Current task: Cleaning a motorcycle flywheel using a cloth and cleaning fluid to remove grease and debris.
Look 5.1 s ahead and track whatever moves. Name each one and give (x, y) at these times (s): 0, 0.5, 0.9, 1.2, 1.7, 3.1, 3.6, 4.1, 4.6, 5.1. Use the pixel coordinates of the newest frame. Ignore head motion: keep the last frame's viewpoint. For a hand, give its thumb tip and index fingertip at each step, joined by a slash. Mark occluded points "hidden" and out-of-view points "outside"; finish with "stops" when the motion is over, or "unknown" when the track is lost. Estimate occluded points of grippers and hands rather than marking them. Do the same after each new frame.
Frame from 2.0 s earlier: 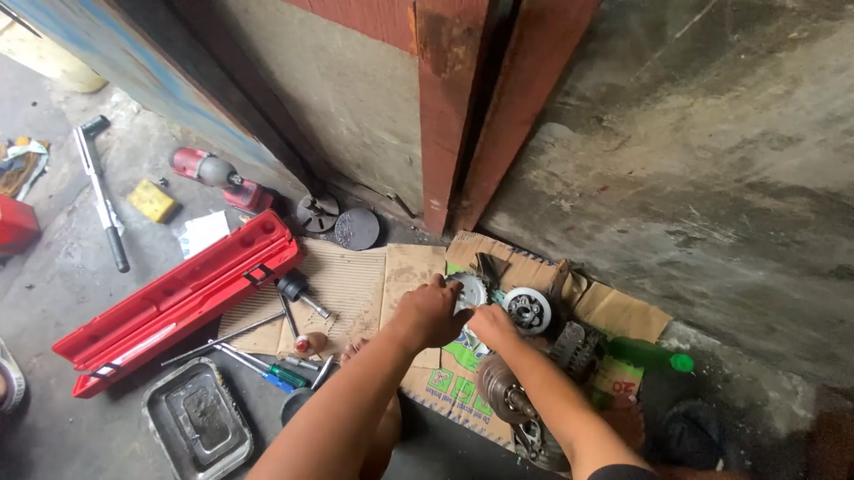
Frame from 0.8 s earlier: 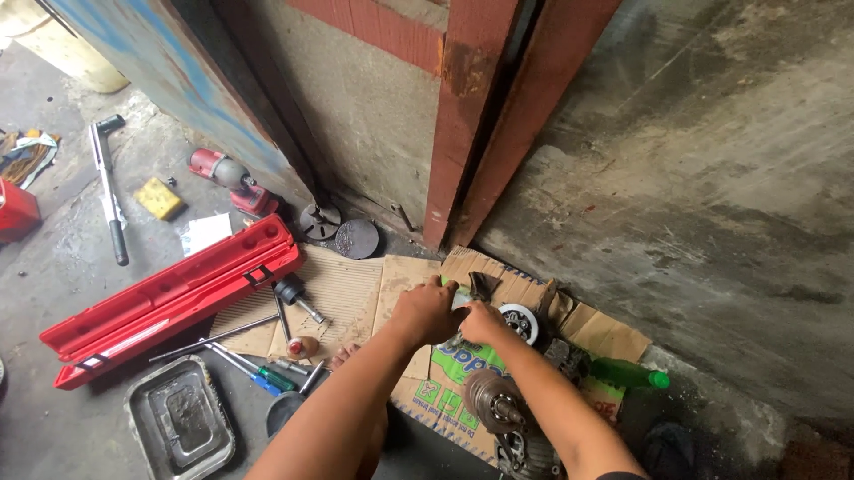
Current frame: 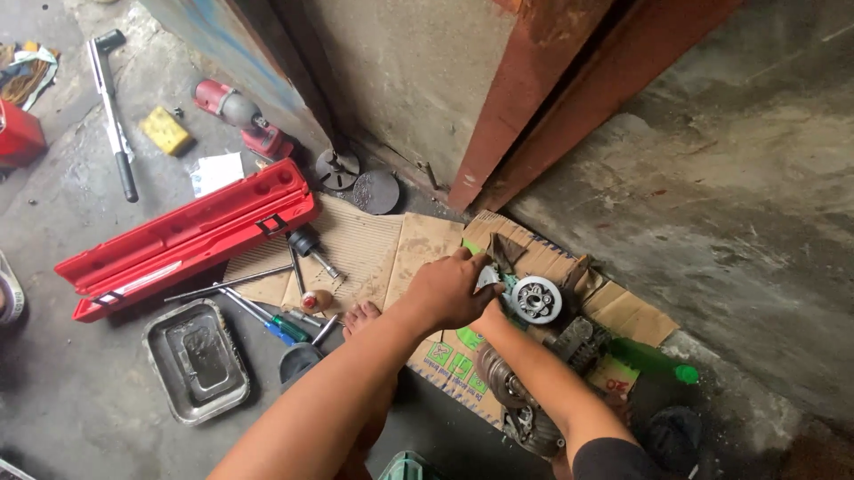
round slotted metal flywheel: (487, 281) (474, 295) (474, 270) (481, 275) (486, 274) (509, 300) (620, 378) (638, 366) (607, 358) (583, 345)
greasy beige cloth: hidden hidden hidden hidden hidden (511, 356) (613, 461) (689, 471) (706, 449) (759, 389)
left hand: (492, 292)/(482, 268) (572, 388)/(590, 347) (377, 296)/(370, 282) (368, 307)/(365, 295) (366, 318)/(365, 307) (404, 349)/(401, 338) (641, 430)/(580, 362) (609, 330)/(652, 342) (565, 302)/(603, 317) (540, 303)/(575, 294)
right hand: (461, 314)/(465, 311) (463, 304)/(461, 303) (465, 295)/(463, 293) (470, 301)/(469, 297) (472, 293)/(475, 282) (533, 323)/(528, 315) (640, 425)/(629, 397) outside/(696, 449) (705, 435)/(667, 403) (829, 381)/(797, 368)

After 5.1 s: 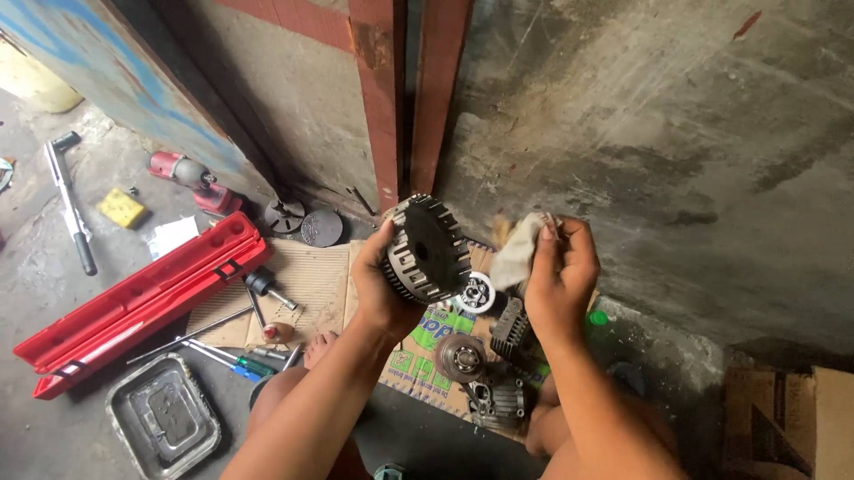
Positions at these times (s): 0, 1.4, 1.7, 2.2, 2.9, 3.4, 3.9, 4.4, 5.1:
round slotted metal flywheel: (424, 249) (432, 258) (448, 270) (427, 257) (417, 247) (420, 251) (429, 256) (442, 269) (420, 246)
greasy beige cloth: (518, 249) (445, 287) (445, 280) (445, 269) (436, 253) (440, 252) (448, 253) (441, 253) (432, 253)
left hand: (385, 222)/(419, 221) (408, 226)/(436, 237) (420, 242)/(450, 258) (404, 229)/(427, 235) (389, 220)/(415, 216) (396, 224)/(421, 221) (403, 220)/(431, 226) (423, 244)/(449, 253) (392, 213)/(421, 216)
right hand: (545, 233)/(534, 232) (460, 305)/(430, 297) (466, 295)/(445, 264) (450, 295)/(438, 292) (449, 310)/(428, 298) (440, 314)/(433, 305) (448, 325)/(428, 298) (462, 298)/(434, 264) (446, 317)/(412, 275)

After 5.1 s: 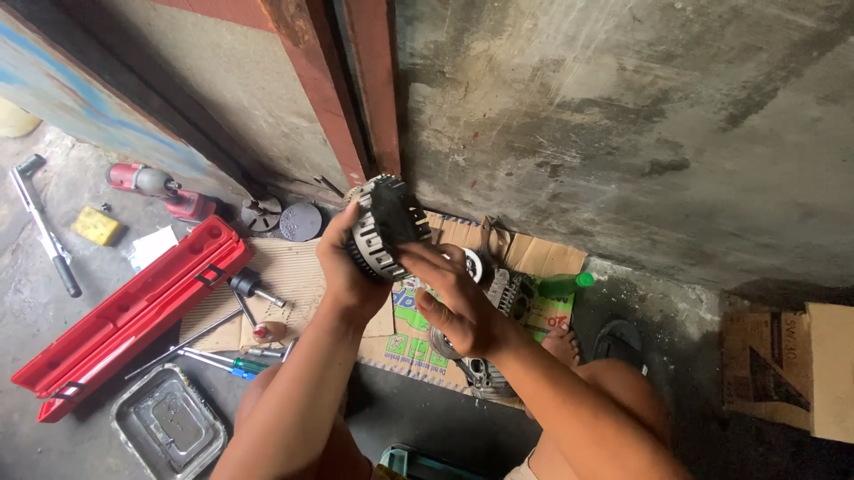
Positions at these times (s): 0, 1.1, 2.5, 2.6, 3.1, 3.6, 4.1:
round slotted metal flywheel: (386, 228) (410, 245) (410, 256) (401, 251) (406, 250) (419, 253) (412, 251)
greasy beige cloth: (395, 233) (425, 236) (433, 256) (452, 236) (417, 232) (439, 251) (419, 238)
left hand: (351, 197)/(383, 196) (370, 235)/(405, 178) (379, 251)/(417, 189) (358, 241)/(403, 182) (366, 239)/(407, 187) (388, 245)/(419, 193) (375, 230)/(414, 210)
right hand: (416, 296)/(381, 259) (430, 274)/(416, 266) (436, 263)/(449, 233) (455, 244)/(477, 218) (414, 280)/(391, 278) (434, 250)/(422, 230) (420, 267)/(398, 260)

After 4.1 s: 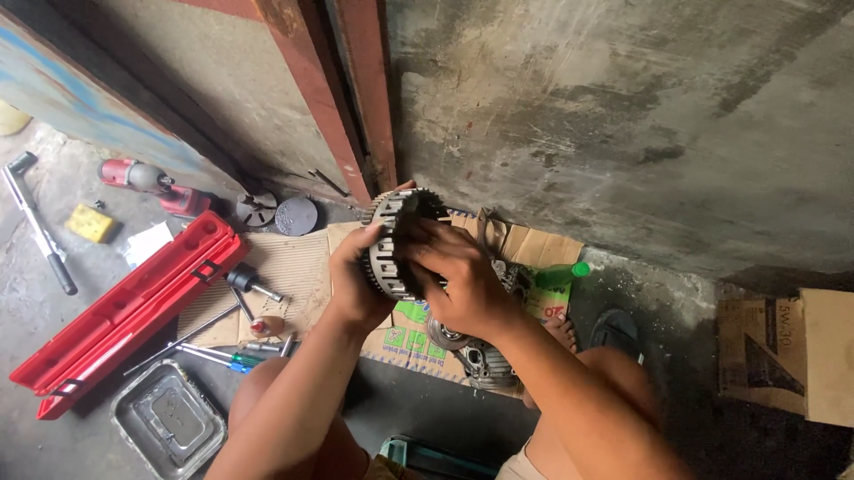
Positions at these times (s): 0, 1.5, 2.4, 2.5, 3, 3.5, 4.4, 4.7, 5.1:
round slotted metal flywheel: (404, 243) (377, 239) (365, 225) (370, 218) (392, 219) (400, 229) (382, 236) (375, 231) (376, 229)
greasy beige cloth: (411, 229) (384, 216) (358, 213) (368, 196) (407, 190) (406, 198) (388, 215) stops
left hand: (366, 222)/(407, 201) (348, 217)/(382, 204) (324, 197)/(363, 197) (331, 194)/(367, 191) (373, 207)/(380, 156) (375, 219)/(399, 176) (344, 216)/(377, 212) (332, 205)/(375, 197) (333, 205)/(373, 198)
right hand: (412, 258)/(390, 252) (391, 268)/(373, 257) (364, 264)/(360, 259) (380, 240)/(372, 244) (403, 236)/(389, 227) (405, 261)/(389, 227) (404, 265)/(388, 260) (399, 266)/(383, 249) (407, 262)/(385, 247)

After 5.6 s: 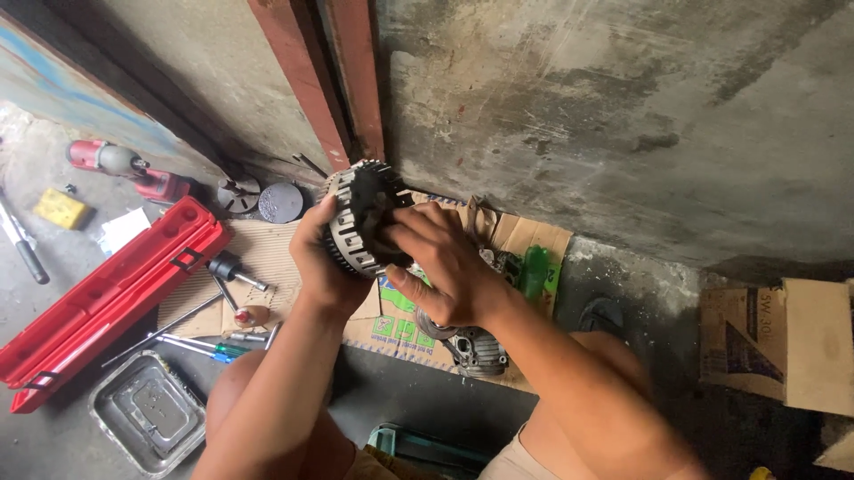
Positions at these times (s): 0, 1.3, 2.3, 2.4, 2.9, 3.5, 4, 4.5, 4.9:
round slotted metal flywheel: (366, 219) (366, 217) (389, 205) (391, 201) (389, 209) (376, 221) (370, 213) (367, 217) (366, 226)
greasy beige cloth: (380, 221) (383, 232) (405, 220) (406, 217) (407, 224) (392, 236) (387, 228) (385, 233) (381, 241)
left hand: (323, 192)/(360, 189) (294, 192)/(356, 173) (336, 173)/(369, 165) (334, 172)/(368, 163) (335, 185)/(367, 186) (313, 185)/(350, 185) (311, 171)/(352, 174) (298, 181)/(344, 182) (306, 193)/(349, 182)
right hand: (385, 272)/(376, 246) (477, 193)/(438, 178) (518, 295)/(538, 283) (521, 302)/(545, 289) (541, 286)/(556, 296) (551, 263)/(568, 256) (543, 266)/(563, 256) (540, 210)/(563, 199) (401, 223)/(389, 211)

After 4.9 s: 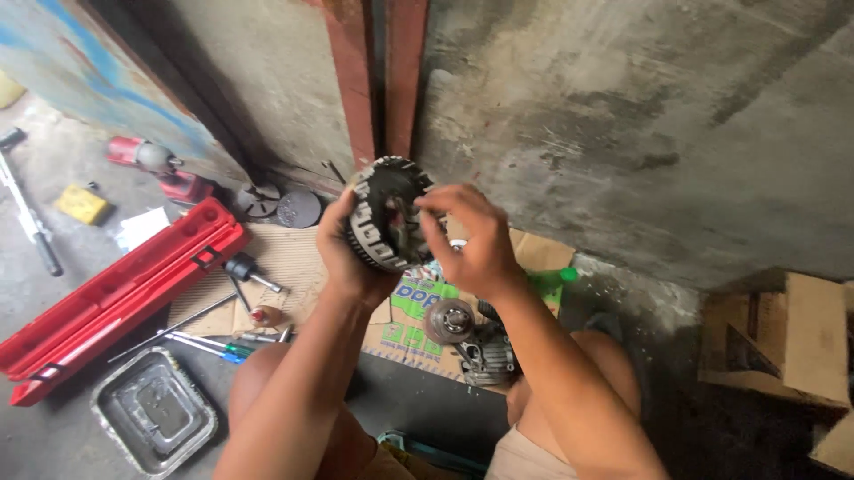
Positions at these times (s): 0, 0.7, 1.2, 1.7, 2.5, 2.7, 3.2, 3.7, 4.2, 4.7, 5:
round slotted metal flywheel: (391, 215) (396, 214) (398, 227) (384, 217) (371, 209) (361, 201) (369, 207) (374, 210) (392, 210) (371, 215) (365, 233)
greasy beige cloth: (407, 227) (416, 216) (418, 226) (489, 195) (486, 209) (481, 212) (475, 249) (478, 266) (479, 261) (466, 256) (470, 232)
left hand: (342, 180)/(378, 174) (354, 187)/(393, 175) (362, 210)/(395, 168) (321, 194)/(384, 153) (295, 180)/(352, 166) (290, 178)/(344, 161) (301, 178)/(349, 169) (322, 178)/(357, 173) (341, 185)/(389, 170) (321, 193)/(364, 182) (359, 218)/(363, 185)
right hand: (426, 211)/(416, 200) (421, 261)/(400, 231) (412, 238)/(414, 242) (505, 201)/(488, 198) (484, 216)/(487, 206) (483, 222)/(488, 210) (474, 244)/(477, 236) (490, 268)/(487, 260) (481, 278)/(477, 260) (486, 262)/(463, 241) (484, 247)/(473, 227)

